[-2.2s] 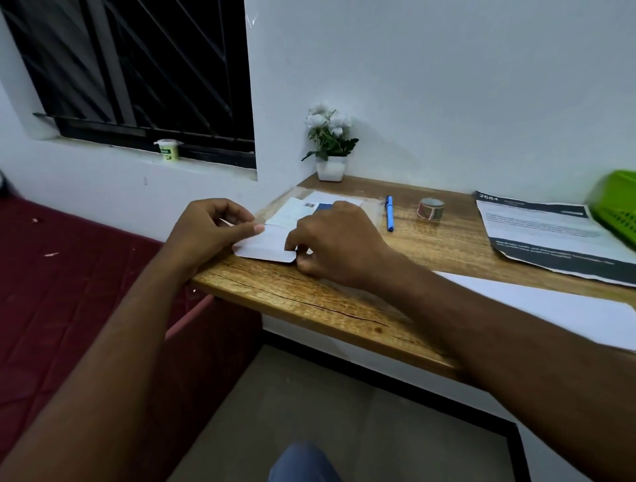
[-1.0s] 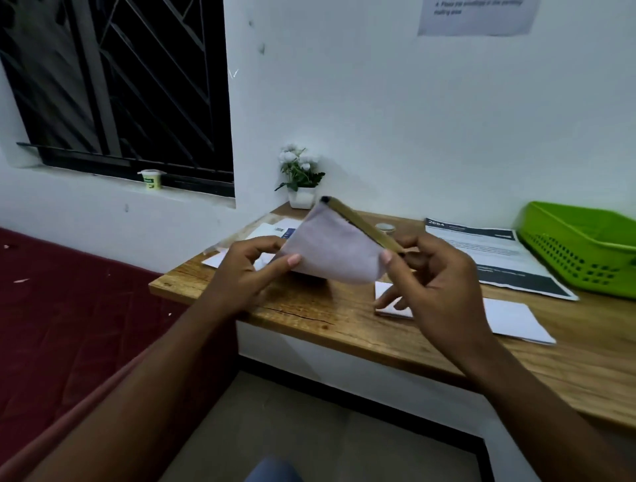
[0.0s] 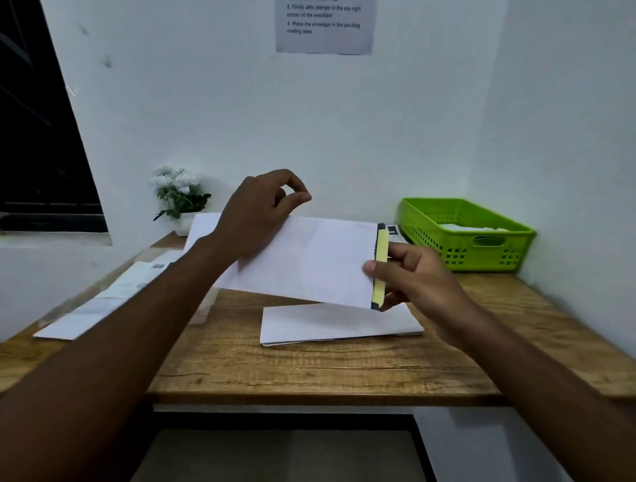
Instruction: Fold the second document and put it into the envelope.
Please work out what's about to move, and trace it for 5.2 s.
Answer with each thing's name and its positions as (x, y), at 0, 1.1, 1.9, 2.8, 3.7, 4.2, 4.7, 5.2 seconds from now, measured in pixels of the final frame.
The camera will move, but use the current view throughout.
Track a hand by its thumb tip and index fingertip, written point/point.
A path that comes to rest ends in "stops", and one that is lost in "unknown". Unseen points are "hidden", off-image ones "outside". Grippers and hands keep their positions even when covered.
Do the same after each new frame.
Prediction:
white envelope with yellow flap strip: (293, 258) (286, 255) (286, 252) (240, 232) (227, 228) (234, 223) (248, 227) (281, 252)
folded white document: (340, 323) (340, 323) (340, 323) (340, 323) (356, 246) (361, 261) (363, 263) (376, 263)
left hand: (308, 192)/(302, 198) (340, 291)/(334, 219) (322, 283)/(327, 219) (283, 256)/(282, 203) (268, 253)/(266, 195) (275, 257)/(286, 197) (280, 265)/(300, 204) (320, 285)/(330, 220)
right hand: (366, 261)/(355, 259) (361, 238)/(354, 241) (349, 257)/(345, 249) (367, 323)/(339, 290) (374, 251)/(370, 244) (376, 270)/(361, 236) (378, 265)/(368, 250) (391, 217)/(388, 218)

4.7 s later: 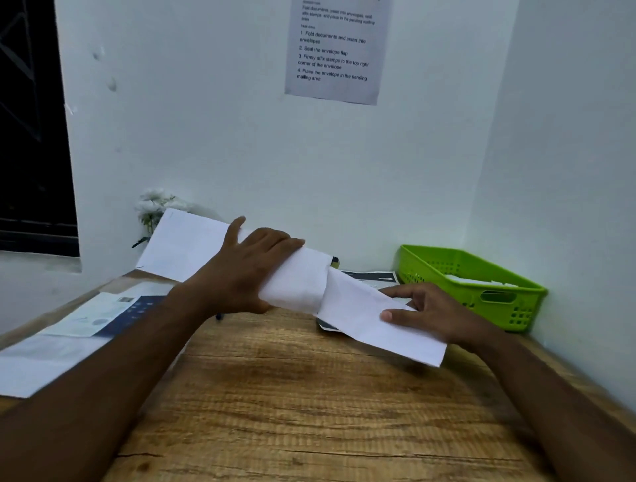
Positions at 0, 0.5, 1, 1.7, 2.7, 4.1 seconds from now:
white envelope with yellow flap strip: (237, 261) (272, 294) (264, 284) (265, 290) (268, 297) (273, 297)
folded white document: (368, 313) (384, 315) (376, 297) (364, 297) hidden hidden
left hand: (269, 308)/(298, 241) (314, 336)/(330, 261) (310, 325)/(321, 258) (313, 325)/(316, 255) (326, 334)/(344, 266) (324, 331)/(348, 276)
right hand: (381, 316)/(370, 298) (400, 262)/(393, 264) (407, 266)/(394, 275) (368, 299)/(370, 296) (374, 281)/(367, 282) (370, 285)/(353, 284)

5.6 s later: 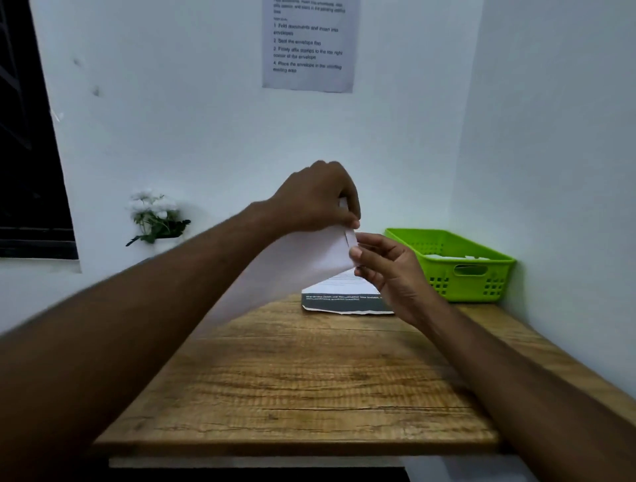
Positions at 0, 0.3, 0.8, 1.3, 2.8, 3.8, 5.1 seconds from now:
white envelope with yellow flap strip: (278, 273) (253, 279) (323, 214) (290, 326) (292, 350) stops
roll of stamps: hidden hidden (247, 280) (247, 280) (251, 278) (273, 263) (272, 264)
left hand: (358, 220)/(358, 216) (348, 196)/(359, 191) (325, 90)/(322, 97) (200, 326)/(199, 321) (250, 282)/(255, 262) (280, 262)/(283, 257) (281, 279)/(279, 258)
right hand: (352, 252)/(352, 240) (356, 228)/(348, 236) (331, 256)/(330, 247) (385, 339)/(367, 317) (272, 298)/(275, 285) (273, 265)/(282, 255) (289, 253)/(289, 255)

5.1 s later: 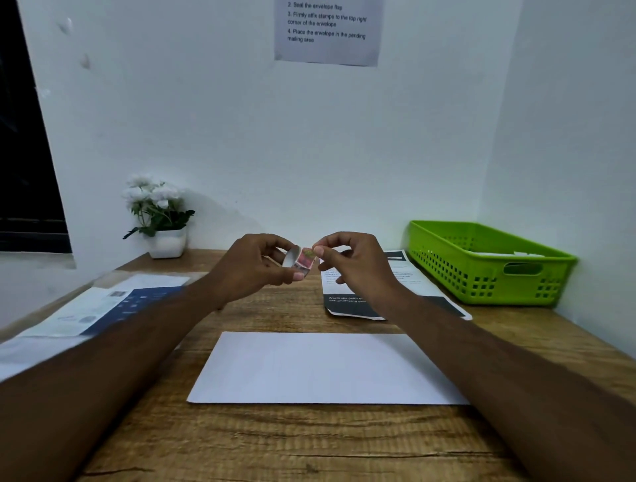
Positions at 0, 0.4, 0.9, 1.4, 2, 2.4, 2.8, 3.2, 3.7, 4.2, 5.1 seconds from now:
white envelope with yellow flap strip: (323, 368) (323, 368) (323, 368) (323, 368) (351, 374) (346, 380) (346, 376) (348, 379) (347, 379) (351, 381) (348, 369)
roll of stamps: (296, 260) (293, 265) (273, 278) stops
pink postage stamp: (307, 257) (310, 258) (310, 263) (338, 257) (447, 333) (450, 323) (443, 335) (440, 333) (439, 335) (442, 338) (439, 321)
left hand: (305, 278)/(299, 253) (300, 280)/(295, 261) (274, 278)/(279, 254) (306, 267)/(310, 267) (447, 362)/(423, 339) (434, 343)/(419, 337) (420, 318)/(420, 314) (422, 321)/(423, 318) (421, 318)/(425, 319) (430, 321)/(430, 320) (412, 305)/(431, 301)
right hand: (314, 248)/(314, 249) (316, 247)/(315, 249) (311, 266)/(315, 253) (339, 271)/(344, 252) (451, 332)/(447, 318) (451, 317)/(444, 317) (440, 323)/(438, 326) (438, 321)/(438, 324) (430, 324)/(433, 325) (428, 323)/(438, 323) (448, 330)/(446, 344)

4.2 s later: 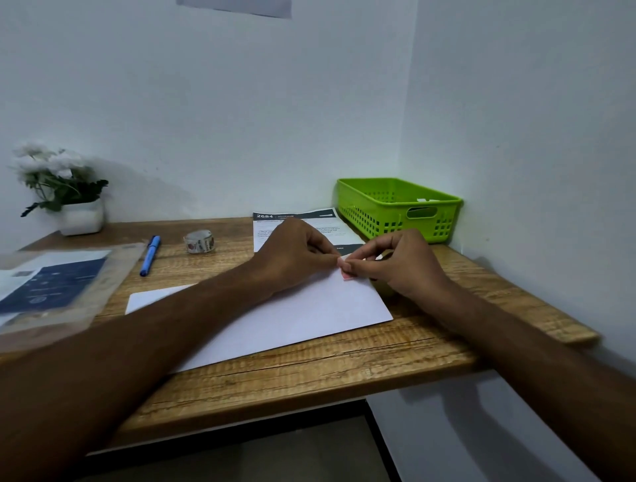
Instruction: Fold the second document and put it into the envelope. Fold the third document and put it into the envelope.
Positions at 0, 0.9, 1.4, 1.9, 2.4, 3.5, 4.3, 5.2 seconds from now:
white envelope with yellow flap strip: (270, 316) (267, 306) (267, 308) (276, 273) (332, 188) (411, 197) (421, 201) (409, 201)
pink postage stamp: (348, 272) (346, 259) (351, 266) (367, 242) (407, 214) hidden hidden hidden
left hand: (340, 261)/(340, 259) (324, 249)/(340, 243) (337, 251)/(341, 228) (363, 327)/(347, 294) (335, 232)/(340, 233) (403, 193)/(401, 192) (420, 223)/(409, 201) (353, 230)/(343, 212)
right hand: (336, 261)/(346, 261) (354, 266)/(352, 277) (342, 267)/(342, 273) (359, 237)/(353, 246) (397, 215)/(389, 201) (439, 193)/(442, 189) (443, 199)/(439, 200) (376, 216)/(371, 213)

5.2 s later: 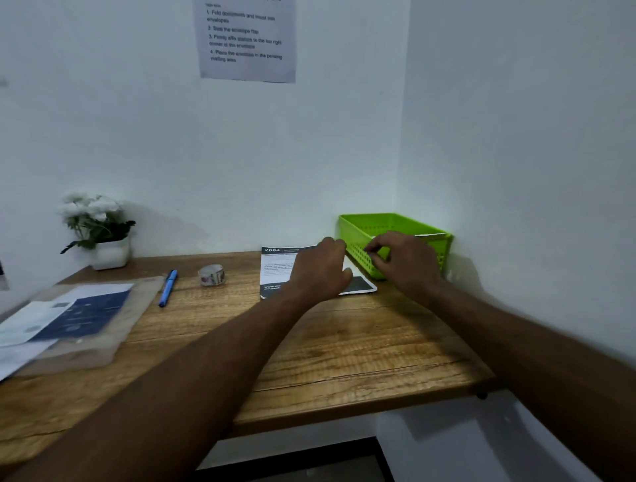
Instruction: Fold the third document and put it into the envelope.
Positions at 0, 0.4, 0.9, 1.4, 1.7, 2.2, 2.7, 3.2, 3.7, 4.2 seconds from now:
printed sheet with dark bands: (290, 270) (290, 270) (288, 278) (274, 309) (263, 337) (278, 329) (296, 324) (300, 331) (298, 326) (297, 326)
left hand: (349, 265)/(341, 248) (294, 277)/(298, 268) (273, 303)/(276, 299) (251, 347)/(260, 326) (226, 398)/(247, 366) (243, 337)/(244, 328) (241, 281)/(225, 285) (247, 288)/(235, 291) (235, 294)/(226, 285) (226, 298)/(222, 288)
right hand: (370, 252)/(366, 250) (315, 291)/(319, 270) (296, 305)/(306, 297) (296, 341)/(288, 321) (299, 376)/(284, 357) (306, 336)/(302, 331) (308, 275)/(308, 271) (304, 285)/(315, 262) (314, 287)/(325, 247) (327, 281)/(322, 267)

